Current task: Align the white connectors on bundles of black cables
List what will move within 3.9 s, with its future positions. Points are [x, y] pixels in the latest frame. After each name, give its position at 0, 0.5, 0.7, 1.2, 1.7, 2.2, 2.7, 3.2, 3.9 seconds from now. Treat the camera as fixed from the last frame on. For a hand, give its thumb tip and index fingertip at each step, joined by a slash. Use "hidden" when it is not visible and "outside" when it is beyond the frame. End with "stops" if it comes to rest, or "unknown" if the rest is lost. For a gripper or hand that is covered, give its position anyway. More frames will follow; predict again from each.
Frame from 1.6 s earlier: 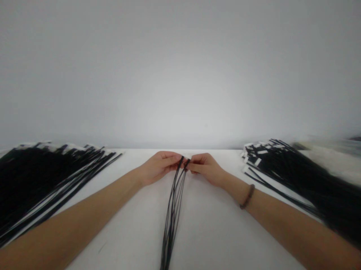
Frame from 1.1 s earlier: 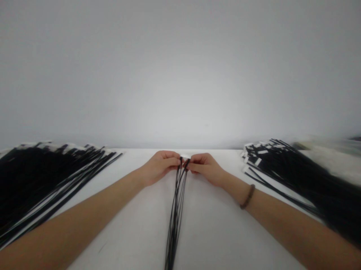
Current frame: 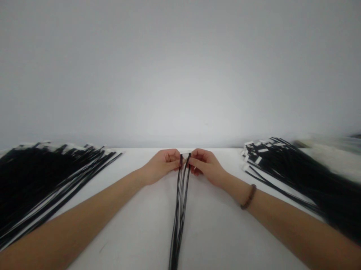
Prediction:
black cable bundle with white connectors: [179, 214] [175, 208] [168, 199] [157, 188] [160, 194] [160, 200] [158, 202] [160, 194] [160, 209]
left hand: [185, 162]/[182, 163] [182, 151]/[179, 155] [167, 142]/[166, 144] [146, 137]/[144, 138] [148, 138]/[147, 139] [149, 141]/[149, 138] [148, 143]/[151, 135] [149, 138]/[151, 136] [155, 138]/[154, 141]
right hand: [188, 161]/[192, 161] [172, 194]/[175, 188] [162, 219]/[170, 201] [155, 219]/[154, 218] [158, 235]/[155, 240] [158, 251]/[150, 262] [157, 260]/[150, 264] [165, 234]/[157, 236] outside

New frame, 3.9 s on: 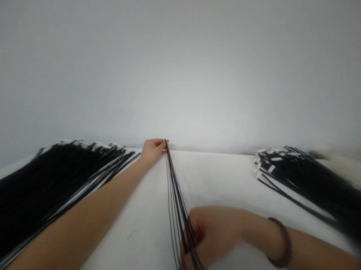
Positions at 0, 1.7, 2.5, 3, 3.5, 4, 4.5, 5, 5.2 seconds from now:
black cable bundle with white connectors: [299, 202] [299, 202] [292, 212] [286, 221] [310, 214] [310, 215] [304, 224] [298, 216] [304, 231]
right hand: outside [202, 218]/[199, 214] [253, 193]/[252, 185] [231, 193]/[224, 190] [264, 216]/[255, 189] outside outside outside/[356, 242] outside

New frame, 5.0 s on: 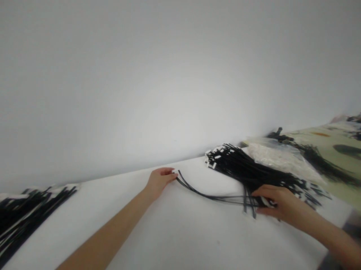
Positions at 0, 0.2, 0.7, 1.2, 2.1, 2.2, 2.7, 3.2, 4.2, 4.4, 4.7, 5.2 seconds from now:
black cable bundle with white connectors: [217, 198] [219, 207] [174, 206] [161, 213] [165, 211] [165, 212] [165, 212] [145, 201] [144, 201] [145, 201] [146, 203] [146, 204]
left hand: [179, 174]/[176, 169] [178, 174]/[177, 169] [161, 170]/[162, 174] [162, 178]/[168, 179] [162, 178]/[164, 176] [162, 179]/[165, 176] [165, 180]/[167, 177] [149, 171]/[154, 166] [148, 170]/[154, 168] [148, 171]/[153, 169] [153, 173]/[158, 169] [154, 173]/[158, 170]
right hand: [259, 209]/[252, 199] [262, 219]/[255, 202] [192, 163]/[186, 171] [162, 189]/[166, 192] [168, 183]/[166, 184] [167, 186]/[167, 187] [167, 185]/[169, 190] [147, 175]/[151, 182] [147, 176]/[151, 183] [146, 179]/[149, 183] [147, 180]/[148, 182] [147, 181]/[149, 183]

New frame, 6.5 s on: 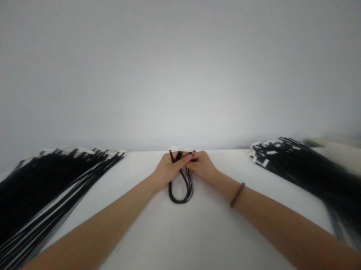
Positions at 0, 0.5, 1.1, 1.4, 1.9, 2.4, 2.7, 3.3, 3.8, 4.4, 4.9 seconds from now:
black cable bundle with white connectors: [181, 188] [180, 188] [174, 167] [175, 154] [189, 175] [184, 176] [182, 178] [189, 182] [178, 186] stops
left hand: [191, 157]/[195, 151] [191, 157]/[193, 162] [173, 147]/[179, 150] [183, 151]/[188, 150] [190, 154]/[199, 152] [178, 144]/[185, 140] [178, 143]/[188, 142] [188, 153]/[196, 151] [187, 154]/[196, 151] [185, 152]/[195, 147] [183, 150]/[192, 145]
right hand: [181, 163]/[182, 166] [183, 162]/[181, 163] [172, 182]/[174, 152] [179, 176]/[173, 157] [180, 162]/[175, 172] [180, 160]/[182, 170] [180, 161]/[182, 167] [185, 161]/[182, 162] [179, 163]/[182, 169] [182, 163]/[185, 169] [182, 161]/[182, 167]

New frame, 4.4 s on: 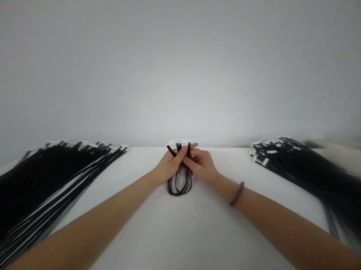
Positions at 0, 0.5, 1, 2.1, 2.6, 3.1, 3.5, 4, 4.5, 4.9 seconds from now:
left hand: [186, 148]/[196, 144] [184, 146]/[193, 141] [189, 149]/[197, 146] [189, 149]/[197, 147] [188, 149]/[196, 147] [188, 147]/[191, 156] [185, 147]/[189, 153] [185, 146]/[189, 154] [188, 147]/[191, 155] [189, 148]/[193, 156]
right hand: [183, 158]/[185, 164] [183, 157]/[183, 162] [183, 157]/[188, 165] [183, 158]/[190, 166] [182, 157]/[185, 164] [192, 147]/[191, 153] [193, 148]/[187, 148] [193, 150]/[184, 150] [196, 149]/[196, 156] [198, 150]/[195, 151]

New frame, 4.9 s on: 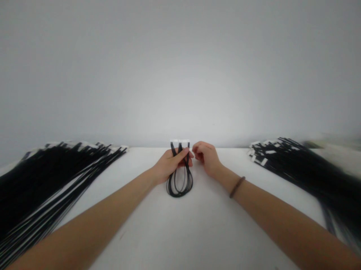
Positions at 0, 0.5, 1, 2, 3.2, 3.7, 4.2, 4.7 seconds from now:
black cable bundle with white connectors: [180, 180] [178, 181] [171, 180] [179, 178] [176, 183] [178, 182] stops
left hand: [189, 149]/[192, 156] [191, 151]/[192, 159] [187, 149]/[187, 162] [183, 147]/[187, 148] [185, 152]/[187, 153] [185, 151]/[187, 152] [187, 151]/[188, 151] [185, 150]/[186, 144]
right hand: [198, 150]/[195, 151] [192, 147]/[188, 149] [191, 149]/[189, 152] [192, 148]/[191, 150] [192, 158]/[191, 157] [192, 153]/[192, 152] [190, 157]/[187, 151] [186, 155]/[184, 157]

